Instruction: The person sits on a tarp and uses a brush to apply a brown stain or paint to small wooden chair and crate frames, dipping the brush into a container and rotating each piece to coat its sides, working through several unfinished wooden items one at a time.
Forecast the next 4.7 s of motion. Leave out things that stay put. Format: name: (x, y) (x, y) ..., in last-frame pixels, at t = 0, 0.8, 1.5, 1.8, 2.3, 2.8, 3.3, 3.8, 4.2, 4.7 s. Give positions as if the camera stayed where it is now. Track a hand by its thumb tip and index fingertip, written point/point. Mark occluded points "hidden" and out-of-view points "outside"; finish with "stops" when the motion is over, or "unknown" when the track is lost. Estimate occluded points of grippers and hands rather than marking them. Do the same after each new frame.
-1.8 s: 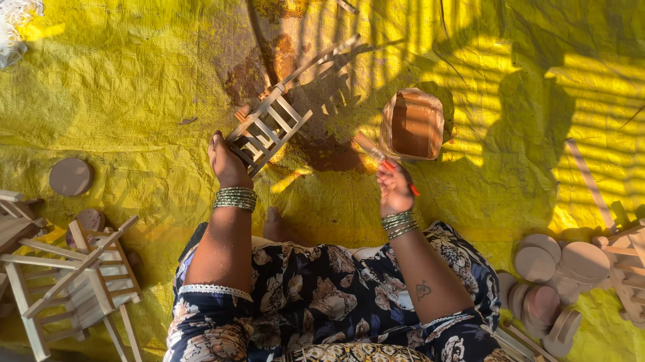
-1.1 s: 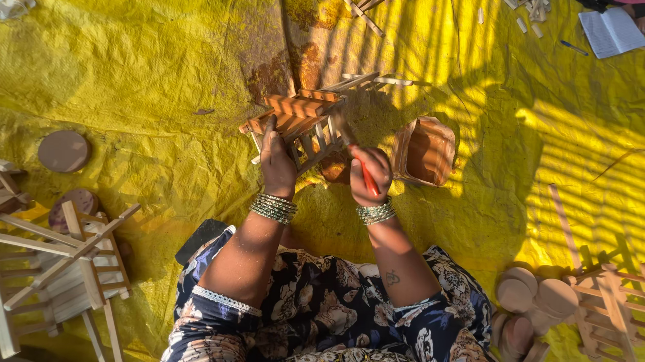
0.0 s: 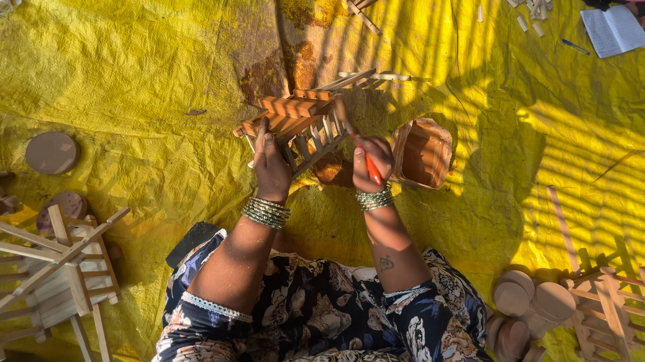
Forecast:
partly stained wooden toy cart frame: (295, 124) (297, 122) (300, 121) (303, 120) (301, 119) (299, 118) (298, 117) (287, 113) stops
paintbrush with orange handle: (361, 149) (334, 181) (359, 172) (333, 195) (354, 177) (366, 171) (355, 174) (378, 146) (359, 161) (354, 169)
left hand: (267, 135)/(266, 118) (280, 140)/(277, 122) (289, 142)/(270, 123) (296, 146)/(287, 129) (292, 148)/(275, 128) (288, 148)/(268, 123) (282, 143)/(263, 119) (270, 135)/(261, 122) (272, 126)/(259, 115) (270, 131)/(257, 119)
right hand: (357, 149)/(356, 142) (339, 184)/(337, 177) (359, 178)/(359, 171) (338, 200)/(334, 190) (357, 178)/(357, 168) (366, 176)/(362, 166) (358, 177)/(354, 170) (389, 161)/(384, 148) (363, 164)/(360, 157) (355, 166)/(352, 161)

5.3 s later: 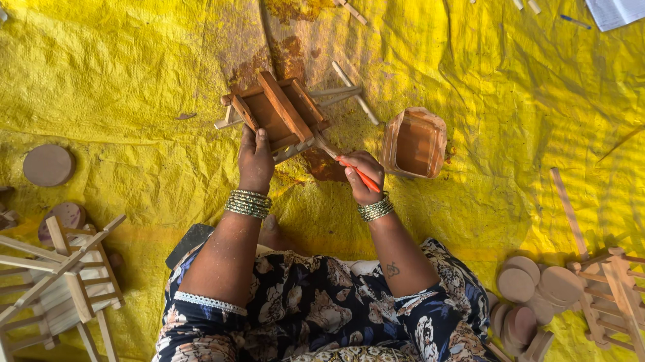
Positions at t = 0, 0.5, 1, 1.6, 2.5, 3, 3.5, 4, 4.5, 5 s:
partly stained wooden toy cart frame: (279, 114) (279, 114) (282, 114) (300, 114) (300, 112) (297, 116) stops
paintbrush with orange handle: (346, 164) (335, 170) (334, 176) (360, 170) (378, 148) (325, 177) (335, 152) (356, 135) (342, 150) (315, 188)
left hand: (262, 131)/(249, 120) (263, 131)/(253, 122) (266, 128)/(254, 120) (292, 130)/(272, 118) (293, 129)/(280, 113) (274, 128)/(284, 126) (275, 133)/(285, 130) (273, 135)/(285, 134) (267, 131)/(285, 130) (259, 128)/(283, 125)
right hand: (347, 166)/(344, 159) (337, 177)/(335, 168) (334, 185)/(332, 174) (361, 176)/(361, 168) (379, 155)/(377, 146) (328, 186)/(326, 175) (336, 159)/(334, 149) (353, 140)/(352, 131) (344, 155)/(340, 147) (321, 194)/(316, 187)

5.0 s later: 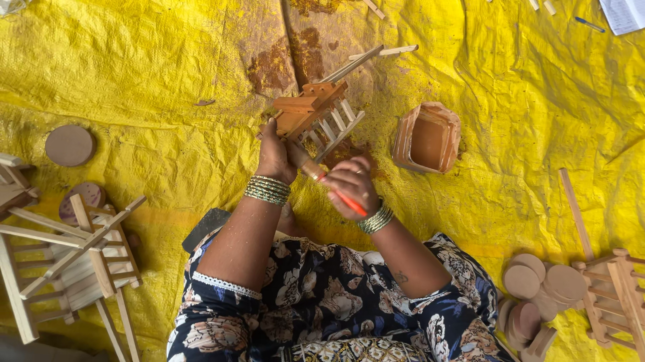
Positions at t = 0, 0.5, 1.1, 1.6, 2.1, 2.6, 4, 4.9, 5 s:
partly stained wooden toy cart frame: (311, 113) (312, 110) (314, 112) (306, 113) (303, 108) (300, 103) (311, 112) stops
paintbrush with orange handle: (326, 180) (330, 165) (336, 166) (362, 152) (365, 161) (370, 174) (366, 161) (361, 161) (366, 157)
left hand: (272, 120)/(295, 118) (271, 116)/(294, 114) (273, 119)/(297, 118) (275, 117)/(291, 120) (286, 114)/(283, 112) (294, 119)/(273, 106) (299, 124)/(295, 117) (305, 126)/(294, 118) (304, 125)/(293, 117)
right hand: (331, 186)/(327, 179) (335, 171)/(331, 165) (342, 173)/(338, 164) (360, 153)/(358, 145) (363, 165)/(361, 156) (369, 173)/(365, 165) (363, 165)/(360, 156) (362, 176)/(356, 166) (367, 174)/(359, 163)

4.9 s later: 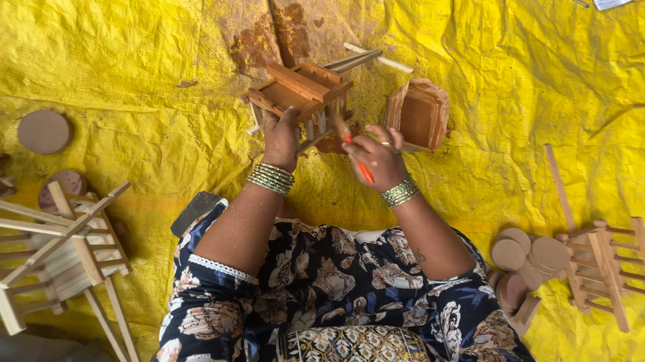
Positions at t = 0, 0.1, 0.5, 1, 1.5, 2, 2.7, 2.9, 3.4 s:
paintbrush with orange handle: (351, 143) (356, 139) (366, 152) (357, 151) (360, 146) (354, 142) (350, 144) (352, 146) (374, 137)
left hand: (293, 109)/(281, 102) (291, 108)/(280, 100) (292, 110)/(281, 103) (288, 111)/(271, 105) (286, 113)/(274, 100) (284, 113)/(273, 106) (277, 112)/(270, 104) (280, 114)/(273, 109) (282, 113)/(275, 106)
right hand: (352, 158)/(346, 148) (357, 156)/(349, 145) (363, 163)/(359, 154) (360, 170)/(350, 159) (359, 159)/(352, 151) (354, 155)/(350, 147) (351, 157)/(348, 149) (352, 160)/(346, 152) (369, 146)/(369, 138)

